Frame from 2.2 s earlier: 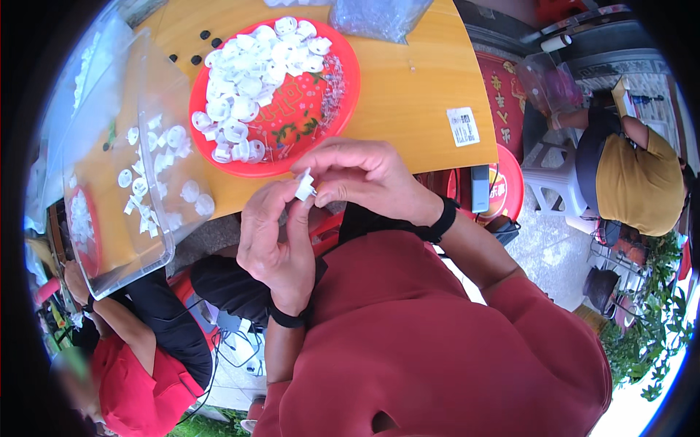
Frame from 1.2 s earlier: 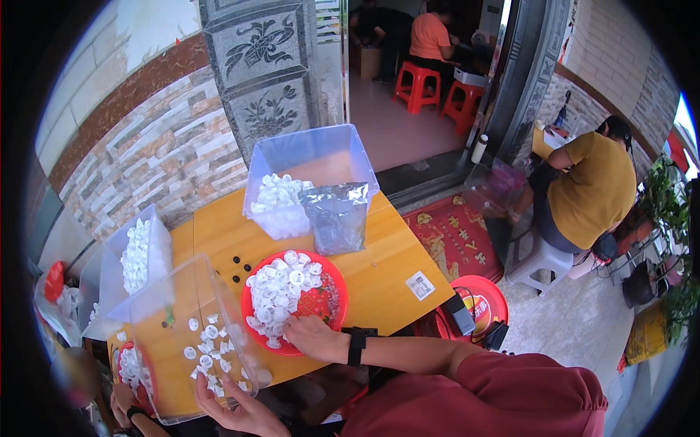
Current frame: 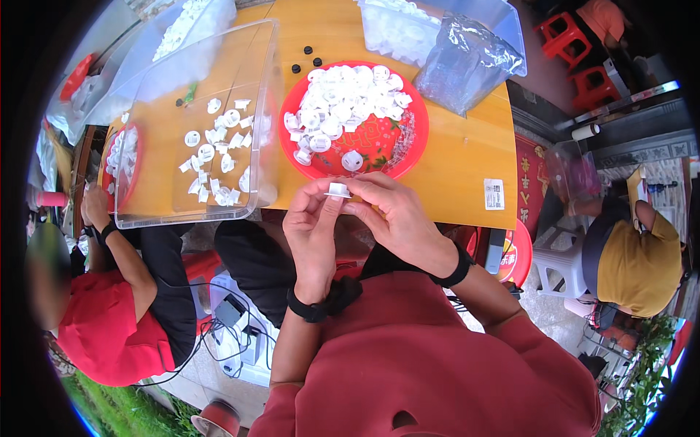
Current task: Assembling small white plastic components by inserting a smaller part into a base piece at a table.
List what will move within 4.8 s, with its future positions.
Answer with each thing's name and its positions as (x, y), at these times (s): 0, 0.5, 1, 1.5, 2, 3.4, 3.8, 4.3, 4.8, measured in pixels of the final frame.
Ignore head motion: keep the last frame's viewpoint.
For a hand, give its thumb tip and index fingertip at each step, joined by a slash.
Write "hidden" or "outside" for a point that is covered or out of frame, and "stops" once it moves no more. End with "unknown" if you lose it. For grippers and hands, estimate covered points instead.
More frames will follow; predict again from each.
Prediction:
white plastic base piece: (338, 190) (315, 197) (319, 204) (324, 188) (342, 214) (332, 198) (332, 197) (346, 182) (345, 180)
small clear insert with wire leads: hidden hidden hidden (341, 169) (347, 192) (352, 178) (351, 181) hidden hidden
left hand: (337, 195)/(331, 178) (311, 197)/(316, 180) (311, 191)/(327, 189) (338, 177)/(344, 175) (342, 199)/(355, 201) (349, 189)/(345, 182) (341, 203)/(328, 149) (345, 194)/(337, 160) (334, 185)/(337, 168)
right hand: (352, 205)/(345, 185) (361, 154)/(356, 148) (347, 147)/(353, 147) (355, 174)/(363, 170) (360, 193)/(343, 185) (364, 184)/(364, 178) (365, 176)/(360, 180) (358, 176)/(347, 180) (363, 175)/(353, 177)

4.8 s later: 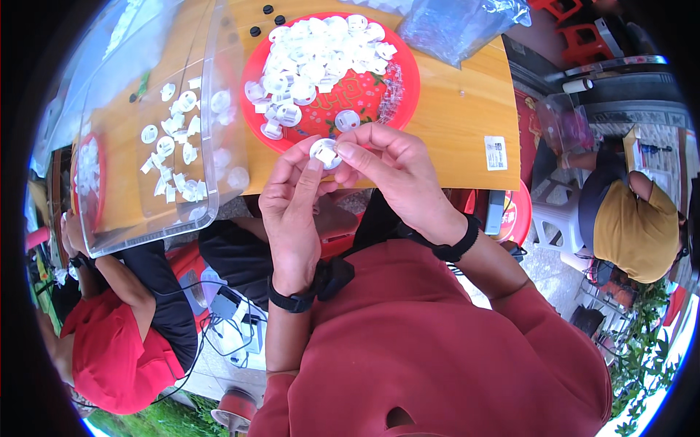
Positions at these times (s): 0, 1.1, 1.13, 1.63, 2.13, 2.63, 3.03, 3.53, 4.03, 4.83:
white plastic base piece: (325, 153) (322, 157) (321, 156) (321, 156) (320, 157) (315, 159) (314, 158) (315, 159) (324, 161) (335, 167)
small clear insert with wire leads: hidden (342, 160) (341, 159) (341, 159) (338, 157) (334, 157) (331, 156) (331, 158) (336, 165) (345, 176)
left hand: (312, 160)/(314, 138) (316, 166)/(307, 148) (316, 166)/(306, 149) (318, 170)/(309, 154) (322, 171)/(307, 159) (326, 172)/(301, 164) (330, 174)/(303, 164) (331, 172)/(304, 157) (331, 181)/(308, 158) (338, 183)/(316, 157)
right hand: (347, 146)/(335, 149) (352, 166)/(361, 160) (353, 167)/(362, 161) (351, 164)/(361, 161) (350, 165)/(361, 160) (348, 161)/(346, 167) (348, 164)/(354, 161) (347, 167)/(355, 162) (345, 183)/(350, 144) (347, 184)/(348, 154)

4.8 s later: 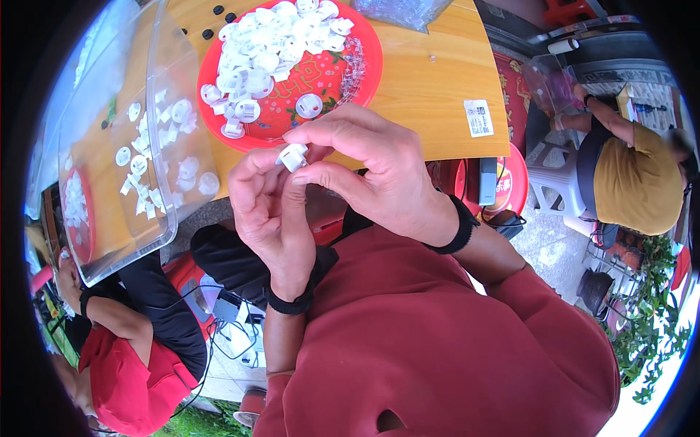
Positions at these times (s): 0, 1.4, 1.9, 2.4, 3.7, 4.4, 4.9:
white plastic base piece: (292, 157) (147, 175) hidden hidden hidden hidden hidden
white plastic base piece: (308, 106) (309, 106) (302, 93) (260, 155) (292, 183) (275, 155) (276, 156)
small clear insert with wire leads: hidden hidden hidden (300, 115) (291, 160) (296, 139) (298, 143)
left hand: (301, 173)/(272, 151) (158, 196)/(129, 193) (146, 220)/(116, 206) (258, 156)/(257, 133) (289, 158)/(302, 158) (260, 157)/(271, 126) (275, 161)/(266, 126)
right hand: (306, 174)/(300, 142) (322, 104)/(319, 85) (314, 101)/(311, 91) (309, 116)/(309, 108) (301, 153)/(290, 153) (317, 135)/(308, 129) (314, 142)/(311, 134)

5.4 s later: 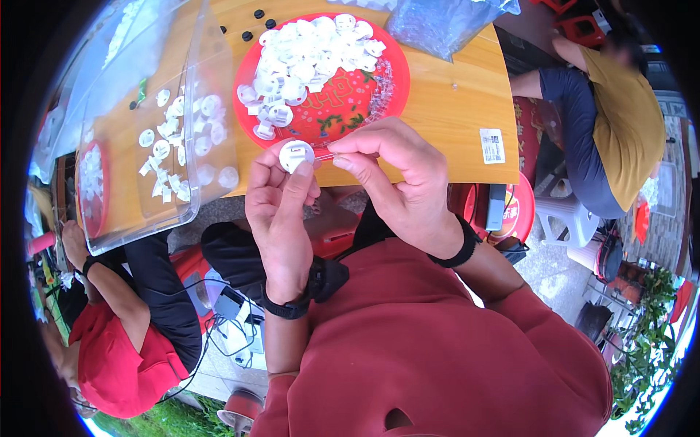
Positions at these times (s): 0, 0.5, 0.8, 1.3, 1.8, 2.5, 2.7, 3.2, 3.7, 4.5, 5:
white plastic base piece: (296, 156) (307, 156) (308, 157) (306, 160) (309, 160) (320, 162) (320, 163) (320, 167) (321, 173) stops
small clear insert with wire leads: (324, 156) (320, 156) (320, 158) (319, 160) (317, 165) (329, 172) (330, 172) (329, 175) hidden hidden hidden
left hand: (306, 167)/(296, 147) (317, 169)/(314, 160) (315, 165)/(315, 155) (318, 168)/(316, 164) (321, 174)/(312, 167) (317, 176)/(312, 154) (315, 176)/(310, 156) (316, 177)/(310, 156) (311, 181)/(301, 165) (317, 176)/(311, 159) (318, 184)/(312, 164)
right hand: (344, 157)/(343, 149) (337, 160)/(337, 152) (337, 159)/(338, 153) (336, 168)/(335, 155) (329, 174)/(328, 151) (333, 187)/(321, 146) (334, 183)/(322, 146) (330, 190)/(323, 149) (328, 192)/(323, 157) (332, 189)/(332, 154) (332, 194)/(329, 156)

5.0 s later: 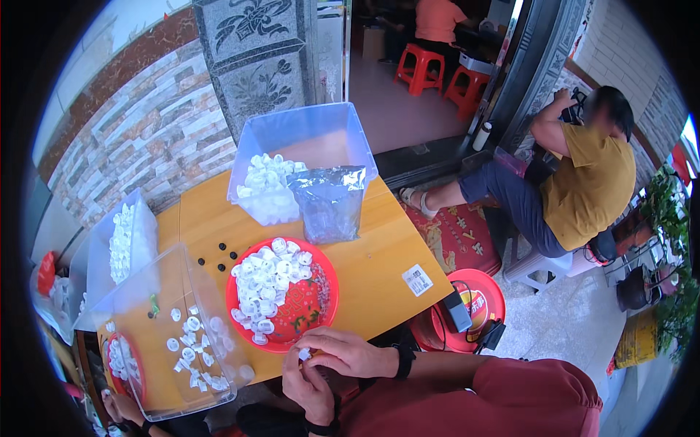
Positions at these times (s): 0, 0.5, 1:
white plastic base piece: (304, 354) (210, 391) hidden
left hand: (305, 360)/(295, 349) (224, 392)/(206, 392) (230, 382)/(215, 377)
right hand: (313, 364)/(300, 343) (345, 382)/(345, 377) (377, 394)/(385, 388)

